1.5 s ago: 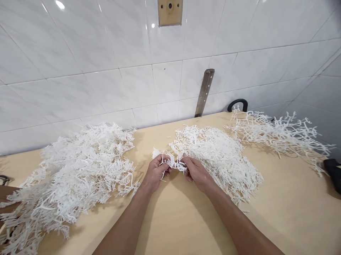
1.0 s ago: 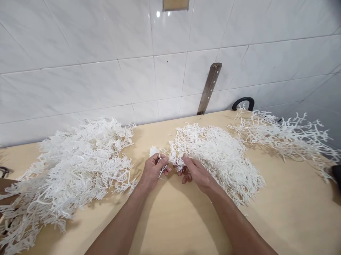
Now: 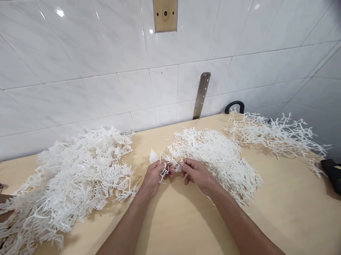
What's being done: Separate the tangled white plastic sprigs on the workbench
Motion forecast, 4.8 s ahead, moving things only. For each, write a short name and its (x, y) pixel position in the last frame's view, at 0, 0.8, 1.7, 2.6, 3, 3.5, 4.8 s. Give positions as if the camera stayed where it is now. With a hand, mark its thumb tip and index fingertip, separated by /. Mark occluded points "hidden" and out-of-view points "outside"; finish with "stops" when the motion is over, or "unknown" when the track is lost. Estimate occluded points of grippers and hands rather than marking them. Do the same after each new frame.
white plastic branching sprig: (167, 164) (165, 167) (166, 167) (161, 165) (160, 164) stops
left hand: (168, 163)/(171, 166) (169, 172)/(170, 166) (175, 169)/(175, 166) (173, 163)/(169, 170) (172, 160)/(167, 166) (170, 163)/(169, 165) (167, 161)/(164, 163)
right hand: (179, 163)/(181, 171) (178, 164)/(176, 163) (180, 164)/(180, 164) (178, 168)/(173, 170) (177, 169)/(169, 171) (178, 167)/(173, 165) (173, 168)/(173, 161)

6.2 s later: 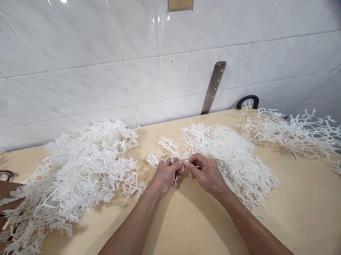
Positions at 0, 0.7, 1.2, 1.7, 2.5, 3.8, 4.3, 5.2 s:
right hand: (186, 163)/(188, 166) (187, 165)/(188, 168) (189, 163)/(186, 166) (190, 162)/(187, 163) (205, 155)/(206, 158) (189, 162)/(187, 163) (192, 161)/(191, 164) (185, 162)/(184, 162)

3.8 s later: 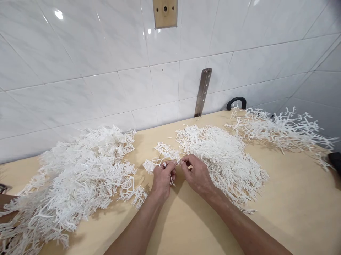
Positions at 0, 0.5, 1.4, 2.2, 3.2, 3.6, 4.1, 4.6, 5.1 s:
left hand: (177, 160)/(174, 170) (178, 162)/(175, 171) (175, 158)/(174, 167) (176, 161)/(174, 171) (177, 161)/(175, 169) (181, 162)/(179, 167) (183, 163)/(181, 165) (178, 161)/(175, 167) (171, 157)/(170, 163)

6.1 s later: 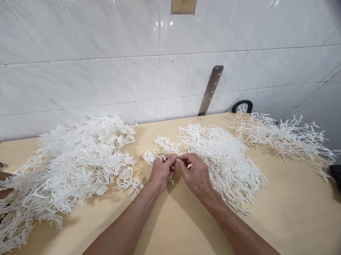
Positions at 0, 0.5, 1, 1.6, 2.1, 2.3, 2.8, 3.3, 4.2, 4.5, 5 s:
right hand: (181, 160)/(180, 162) (180, 159)/(179, 160) (179, 159)/(179, 163) (182, 160)/(182, 164) (182, 162)/(180, 165) (182, 162)/(180, 164) (181, 164)/(179, 166) (181, 163)/(181, 165) (197, 156)/(196, 155) (183, 161)/(180, 162) (200, 156)/(197, 156)

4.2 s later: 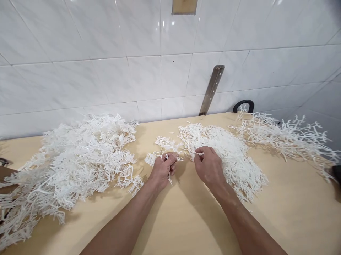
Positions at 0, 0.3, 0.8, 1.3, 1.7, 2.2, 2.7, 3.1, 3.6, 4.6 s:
white plastic branching sprig: (165, 155) (166, 155) (165, 155) (165, 155) (165, 155) (163, 153) (170, 159) stops
left hand: (180, 154)/(175, 160) (178, 152)/(172, 160) (177, 152)/(170, 159) (178, 153)/(172, 160) (178, 153)/(172, 161) (175, 152)/(170, 157) (179, 162)/(177, 165) (181, 155)/(180, 164) (186, 157)/(182, 161) (184, 157)/(180, 165)
right hand: (198, 155)/(196, 154) (183, 159)/(180, 160) (200, 155)/(197, 154) (180, 160)/(178, 158) (180, 160)/(178, 162) (184, 159)/(183, 162) (189, 155)/(188, 150) (184, 155)/(184, 159) (186, 152)/(186, 156) (191, 148)/(192, 153)

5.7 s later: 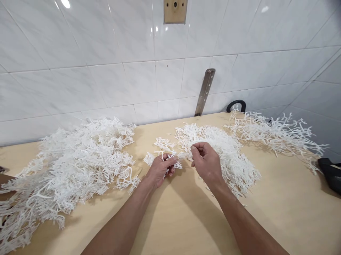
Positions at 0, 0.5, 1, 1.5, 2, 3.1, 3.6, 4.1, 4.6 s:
right hand: (191, 147)/(193, 149) (178, 155)/(178, 157) (180, 160)/(179, 161) (184, 159)/(181, 162) (183, 160)/(182, 163) (196, 148)/(193, 148) (181, 158)/(179, 162) (182, 159)/(180, 162) (190, 157)/(188, 159)

